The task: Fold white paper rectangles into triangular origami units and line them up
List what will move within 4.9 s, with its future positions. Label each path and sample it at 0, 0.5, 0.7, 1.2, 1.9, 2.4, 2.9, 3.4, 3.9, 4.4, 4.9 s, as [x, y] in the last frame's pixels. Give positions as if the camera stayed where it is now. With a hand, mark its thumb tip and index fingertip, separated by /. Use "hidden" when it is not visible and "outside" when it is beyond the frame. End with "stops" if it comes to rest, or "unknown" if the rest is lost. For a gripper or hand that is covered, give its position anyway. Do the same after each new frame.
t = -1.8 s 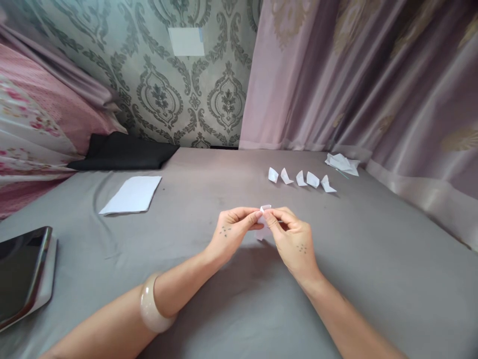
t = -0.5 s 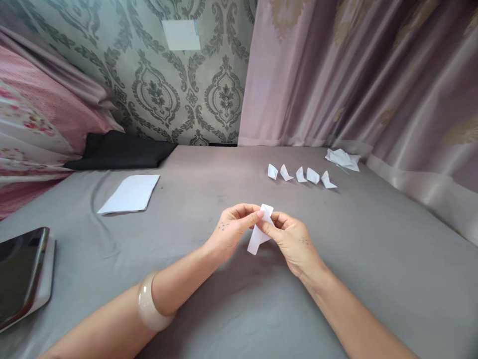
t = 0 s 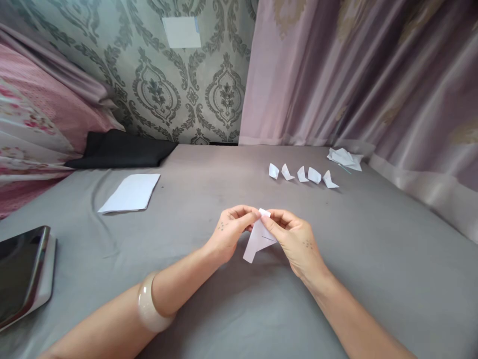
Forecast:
white folded origami paper: [258, 234] [255, 236] [253, 236] [251, 239] [253, 237] [258, 238] [262, 239] [276, 234] [269, 206] [275, 216] [273, 219]
left hand: [262, 215]/[261, 219] [258, 216]/[257, 220] [259, 215]/[259, 219] [260, 212]/[256, 219] [261, 211]/[259, 219] [268, 213]/[262, 220] [269, 212]/[262, 220] [259, 220]/[270, 210] [268, 222]/[266, 228] [274, 232]/[269, 240] [268, 219]/[267, 214]
right hand: [265, 214]/[262, 215] [264, 221]/[257, 217] [268, 224]/[255, 214] [267, 231]/[254, 219] [263, 220]/[256, 225] [264, 220]/[263, 228] [265, 218]/[264, 226] [274, 219]/[277, 223] [288, 203]/[275, 217] [276, 215]/[272, 220] [275, 213]/[272, 219]

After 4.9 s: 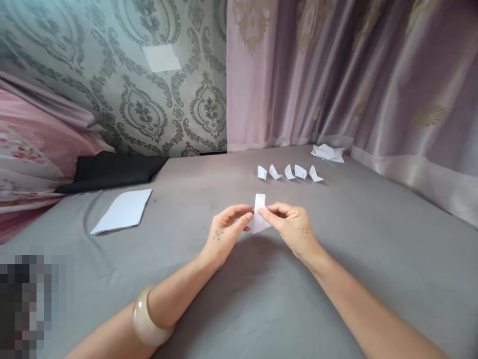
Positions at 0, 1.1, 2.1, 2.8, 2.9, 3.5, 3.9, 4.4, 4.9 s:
white folded origami paper: [260, 215] [253, 209] [254, 211] [256, 217] [258, 218] [251, 231] [254, 228] [254, 235] [249, 238]
left hand: [254, 216]/[255, 212] [248, 211]/[252, 209] [251, 213]/[255, 208] [255, 215]/[258, 210] [254, 214]/[259, 210] [250, 208]/[252, 209] [252, 211]/[253, 210] [250, 212]/[251, 217] [248, 214]/[248, 219]
right hand: [260, 209]/[259, 215] [260, 219]/[251, 203] [256, 215]/[251, 210] [258, 211]/[254, 220] [259, 210]/[254, 217] [254, 215]/[255, 220] [250, 219]/[250, 217] [254, 215]/[253, 215] [257, 221]/[245, 216]

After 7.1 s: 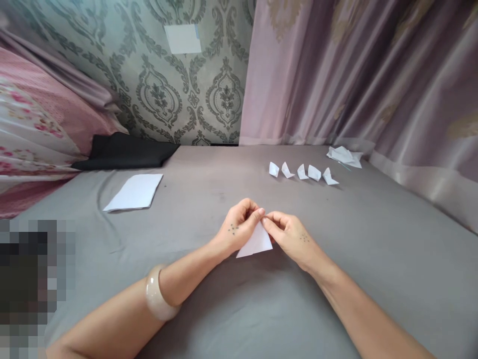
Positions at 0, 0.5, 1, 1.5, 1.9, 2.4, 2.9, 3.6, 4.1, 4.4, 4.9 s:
white folded origami paper: [257, 240] [269, 223] [278, 213] [276, 217] [277, 217] [275, 220] [271, 223] [256, 211] [254, 215] stops
left hand: [266, 209]/[258, 218] [269, 211]/[259, 228] [271, 215]/[267, 229] [277, 221]/[273, 234] [281, 221]/[274, 234] [271, 211]/[276, 227] [270, 217]/[270, 221] [251, 214]/[253, 215] [251, 220]/[258, 201] [254, 217]/[261, 206] [257, 216]/[262, 204]
right hand: [261, 219]/[263, 229] [274, 209]/[276, 218] [285, 200]/[284, 210] [283, 198]/[275, 205] [282, 199]/[274, 205] [279, 200]/[272, 206] [277, 202]/[269, 210] [258, 219]/[264, 219] [265, 221]/[263, 230] [265, 219]/[266, 229] [269, 222]/[265, 221]

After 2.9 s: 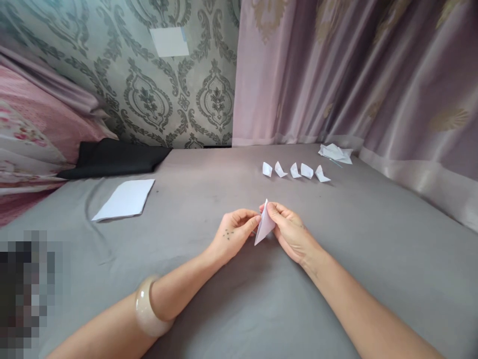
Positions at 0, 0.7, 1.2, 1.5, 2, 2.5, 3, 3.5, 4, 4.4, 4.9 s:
white folded origami paper: [264, 223] [249, 212] [247, 216] [247, 218] [245, 219] [256, 231] [262, 229] [257, 216] [257, 221] [258, 225] [255, 231]
left hand: [263, 218]/[263, 222] [244, 216]/[246, 217] [244, 222]/[250, 202] [247, 218]/[254, 207] [250, 217]/[255, 205] [257, 223]/[256, 204] [261, 220]/[264, 209] [260, 219]/[261, 215] [259, 214]/[260, 218] [259, 212]/[259, 219] [258, 211]/[256, 220]
right hand: [269, 202]/[262, 211] [251, 220]/[257, 220] [258, 222]/[257, 231] [258, 220]/[259, 230] [262, 223]/[259, 222] [262, 212]/[256, 216] [266, 211]/[260, 214] [261, 219]/[258, 204] [259, 220]/[254, 214] [261, 218]/[256, 222] [260, 223]/[253, 228]

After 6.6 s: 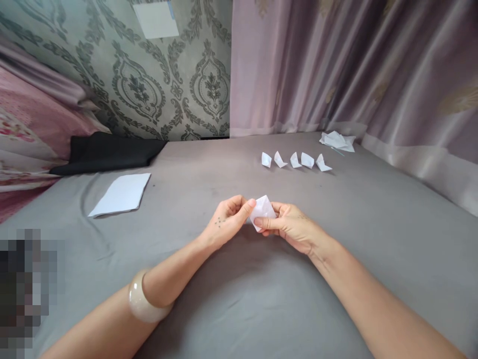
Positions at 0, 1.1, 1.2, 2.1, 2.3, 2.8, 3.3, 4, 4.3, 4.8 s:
left hand: [258, 201]/[246, 218] [254, 201]/[253, 206] [257, 203]/[255, 208] [241, 216]/[257, 213] [244, 222]/[254, 218] [252, 219]/[248, 223] [243, 215]/[245, 220] [246, 212]/[243, 219] [246, 212]/[242, 220] [242, 214]/[255, 212]
right hand: [254, 222]/[255, 215] [257, 207]/[255, 205] [259, 204]/[259, 205] [269, 212]/[256, 213] [273, 218]/[257, 217] [269, 217]/[259, 215] [267, 209]/[262, 216] [263, 207]/[265, 214] [263, 208]/[266, 215] [263, 207]/[268, 210]

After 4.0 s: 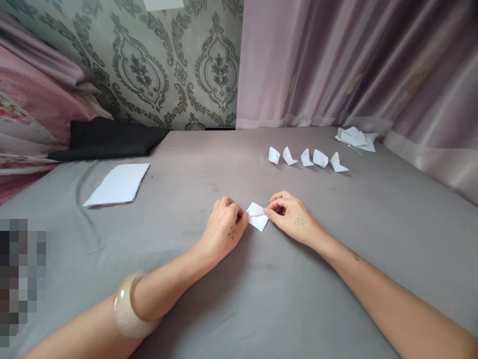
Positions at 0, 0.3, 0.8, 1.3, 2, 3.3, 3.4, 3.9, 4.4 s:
white folded origami paper: [258, 216] [258, 216] [258, 217] [257, 217] [253, 213] [253, 218] [255, 219] [262, 228] [265, 203]
left hand: [247, 214]/[243, 221] [247, 213]/[242, 221] [242, 215]/[257, 214] [247, 213]/[259, 214] [246, 213]/[245, 214] [237, 213]/[246, 212] [238, 212]/[246, 212] [242, 211]/[247, 210] [261, 208]/[258, 203]
right hand: [266, 210]/[268, 218] [266, 210]/[269, 218] [267, 209]/[272, 212] [270, 219]/[256, 219] [258, 225]/[247, 214] [260, 210]/[249, 202] [262, 211]/[252, 205] [267, 220]/[267, 214] [267, 212]/[264, 208]

